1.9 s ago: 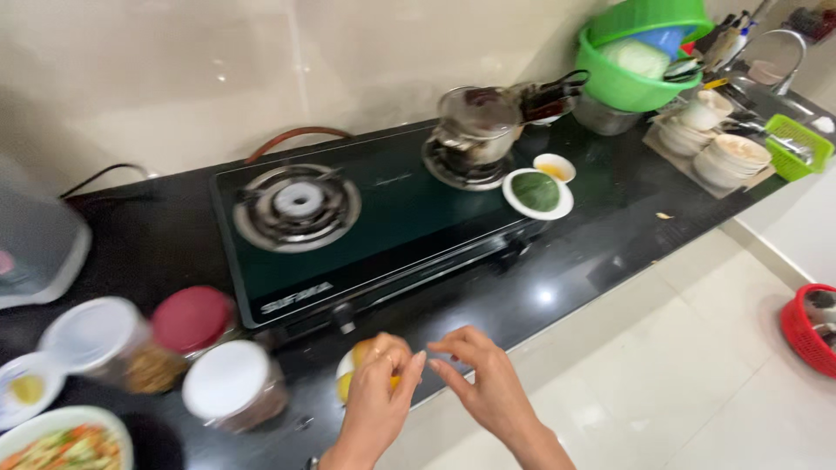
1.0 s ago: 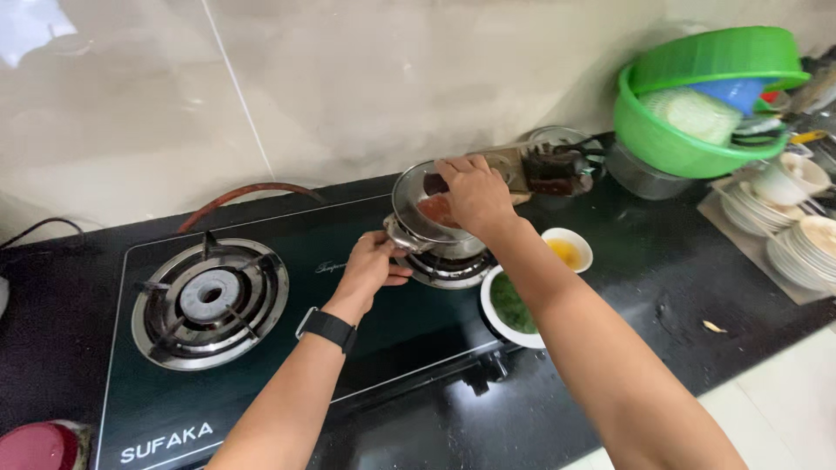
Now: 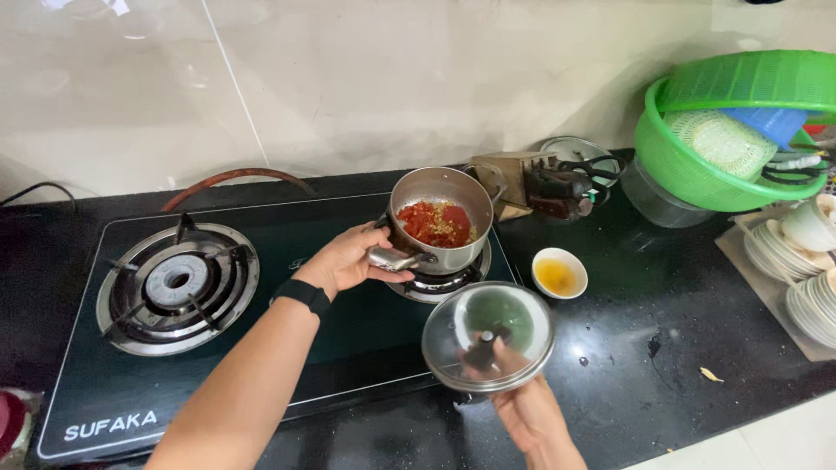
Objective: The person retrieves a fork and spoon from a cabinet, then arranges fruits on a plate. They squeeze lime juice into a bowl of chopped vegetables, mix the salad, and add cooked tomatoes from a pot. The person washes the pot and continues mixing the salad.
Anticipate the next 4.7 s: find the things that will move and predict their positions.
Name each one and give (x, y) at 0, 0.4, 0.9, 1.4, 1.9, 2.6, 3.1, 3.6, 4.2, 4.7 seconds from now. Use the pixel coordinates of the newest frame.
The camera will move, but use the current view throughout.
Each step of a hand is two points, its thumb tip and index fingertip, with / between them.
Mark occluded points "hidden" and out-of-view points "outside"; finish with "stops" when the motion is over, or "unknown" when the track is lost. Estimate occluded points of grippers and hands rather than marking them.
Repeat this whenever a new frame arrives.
small steel pot with two handles: (441, 219) (320, 198) (100, 421) outside hidden outside outside outside outside outside
glass pot lid with dark knob: (487, 336) (388, 319) (339, 278) (364, 248) stops
cooked tomato and garlic mixture: (435, 223) (313, 210) (49, 466) outside hidden hidden outside outside outside outside
left hand: (392, 236)/(401, 226) (264, 257)/(274, 241) outside outside unknown
right hand: (501, 343)/(486, 334) (405, 332)/(390, 335) (337, 311)/(337, 310) (250, 392)/(250, 399) outside outside outside outside outside outside

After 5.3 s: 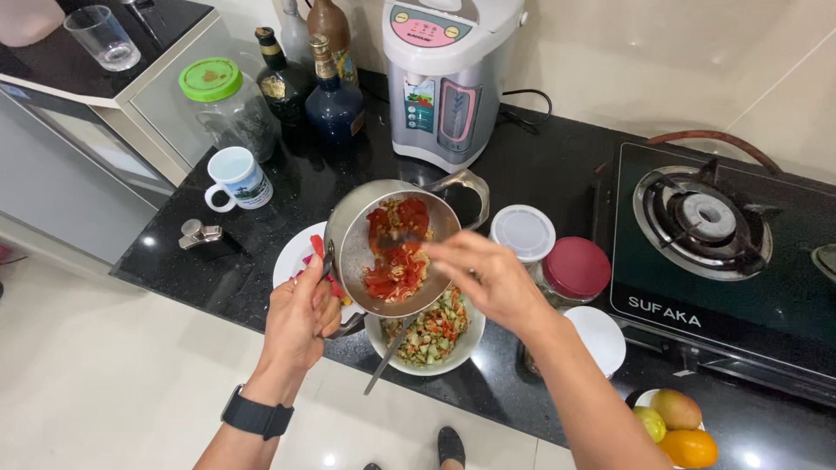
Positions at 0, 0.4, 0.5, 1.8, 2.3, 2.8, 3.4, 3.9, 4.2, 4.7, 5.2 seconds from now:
metal spoon: (408, 240) (415, 227) (414, 232) (426, 255) (425, 276) (431, 270) (405, 281) (429, 257) (430, 263) (437, 285) (439, 278)
cooked tomato and garlic mixture: (397, 249) (395, 267) (392, 272) (392, 279) (398, 290) (403, 294) (400, 297) (404, 290) (404, 291) (423, 319) (429, 327)
left hand: (313, 259)/(309, 305) (315, 266)/(311, 311) (315, 267)/(311, 312) (328, 283)/(328, 322) (361, 301)/(364, 316) (359, 304)/(361, 310) (322, 292)/(325, 320) (335, 296)/(335, 325) (338, 298)/(340, 323) (354, 292)/(347, 316) (354, 297)/(348, 320)
right hand: (434, 269)/(418, 245) (430, 266)/(417, 243) (427, 275)/(415, 252) (442, 281)/(434, 256) (442, 301)/(431, 282) (452, 299)/(440, 275) (433, 310)/(410, 290) (453, 290)/(439, 269) (450, 290)/(439, 270) (469, 313)/(455, 293) (455, 312)/(442, 289)

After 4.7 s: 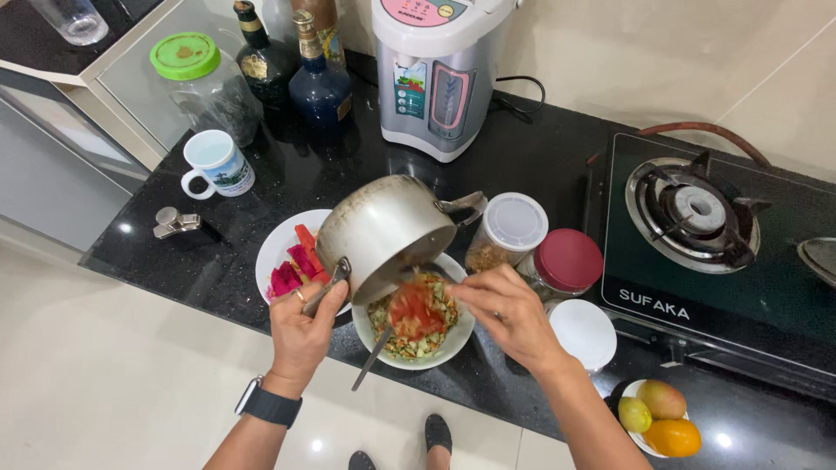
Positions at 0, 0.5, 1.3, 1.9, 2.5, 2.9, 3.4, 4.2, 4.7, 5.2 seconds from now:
small steel pot with two handles: (385, 238) (391, 240) (397, 248) (403, 251) (391, 246) (381, 245) (404, 289) (499, 211) (784, 229) (778, 228)
glass pot lid with dark knob: (819, 260) (819, 260) (819, 260) (819, 260) (819, 260) (819, 260) (819, 260) (819, 260) outside outside
metal spoon: (428, 275) (430, 269) (461, 275) (444, 290) (457, 267) (451, 314) hidden hidden (657, 350) hidden
left hand: (342, 284)/(336, 309) (343, 289)/(337, 313) (353, 310)/(328, 334) (351, 307)/(325, 336) (341, 302)/(331, 322) (342, 308)/(325, 336) (376, 358)/(357, 377) (420, 267)/(419, 314) (711, 259)/(720, 307) (717, 252)/(727, 295)
right hand: (461, 305)/(447, 284) (448, 304)/(434, 281) (468, 308)/(455, 290) (458, 319)/(448, 299) (465, 298)/(455, 280) (469, 340)/(461, 325) (458, 357)/(452, 333) outside outside outside

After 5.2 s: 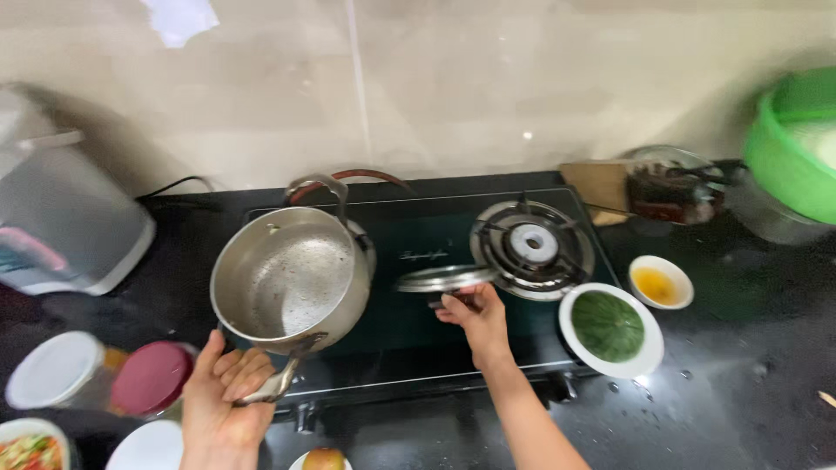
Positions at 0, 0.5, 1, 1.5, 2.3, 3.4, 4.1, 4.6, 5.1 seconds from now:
small steel pot with two handles: (289, 278) (502, 258) (622, 263) (671, 287) outside outside outside outside outside
glass pot lid with dark knob: (447, 279) outside (675, 281) (673, 285) outside stops
left hand: (214, 330)/(216, 374) (430, 302)/(435, 344) (575, 317)/(601, 355) (621, 332)/(646, 374) outside outside outside outside outside
right hand: (450, 299)/(460, 288) outside (677, 269)/(683, 258) (673, 256)/(678, 250) outside outside outside outside outside

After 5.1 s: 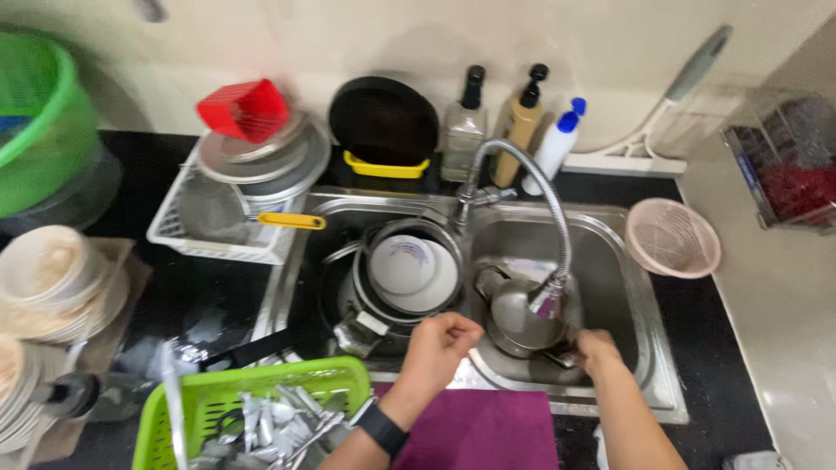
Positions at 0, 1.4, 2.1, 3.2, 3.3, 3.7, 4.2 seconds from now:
left hand: (477, 336)/(476, 334) outside outside outside outside outside outside
right hand: (571, 330)/(572, 333) outside outside outside outside outside outside

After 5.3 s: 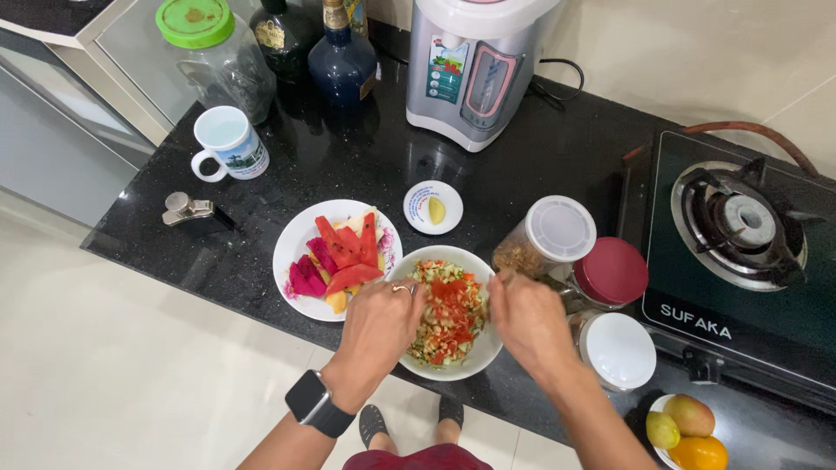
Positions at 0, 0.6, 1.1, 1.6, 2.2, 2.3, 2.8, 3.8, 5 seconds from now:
metal fork: (489, 290) (484, 309) (480, 326) (469, 377) (461, 384) (477, 369) (491, 303) hidden hidden
cooked tomato and garlic mixture: (449, 315) (438, 317) (439, 300) (443, 307) (442, 305) (442, 304) (444, 293) stops
right hand: (480, 283)/(483, 294) (469, 276)/(474, 294) (488, 311)/(478, 326) (486, 377)/(479, 378) (478, 389)/(471, 387) (488, 373)/(483, 371) (479, 300)/(477, 314) (478, 290)/(477, 306) (470, 283)/(471, 293)

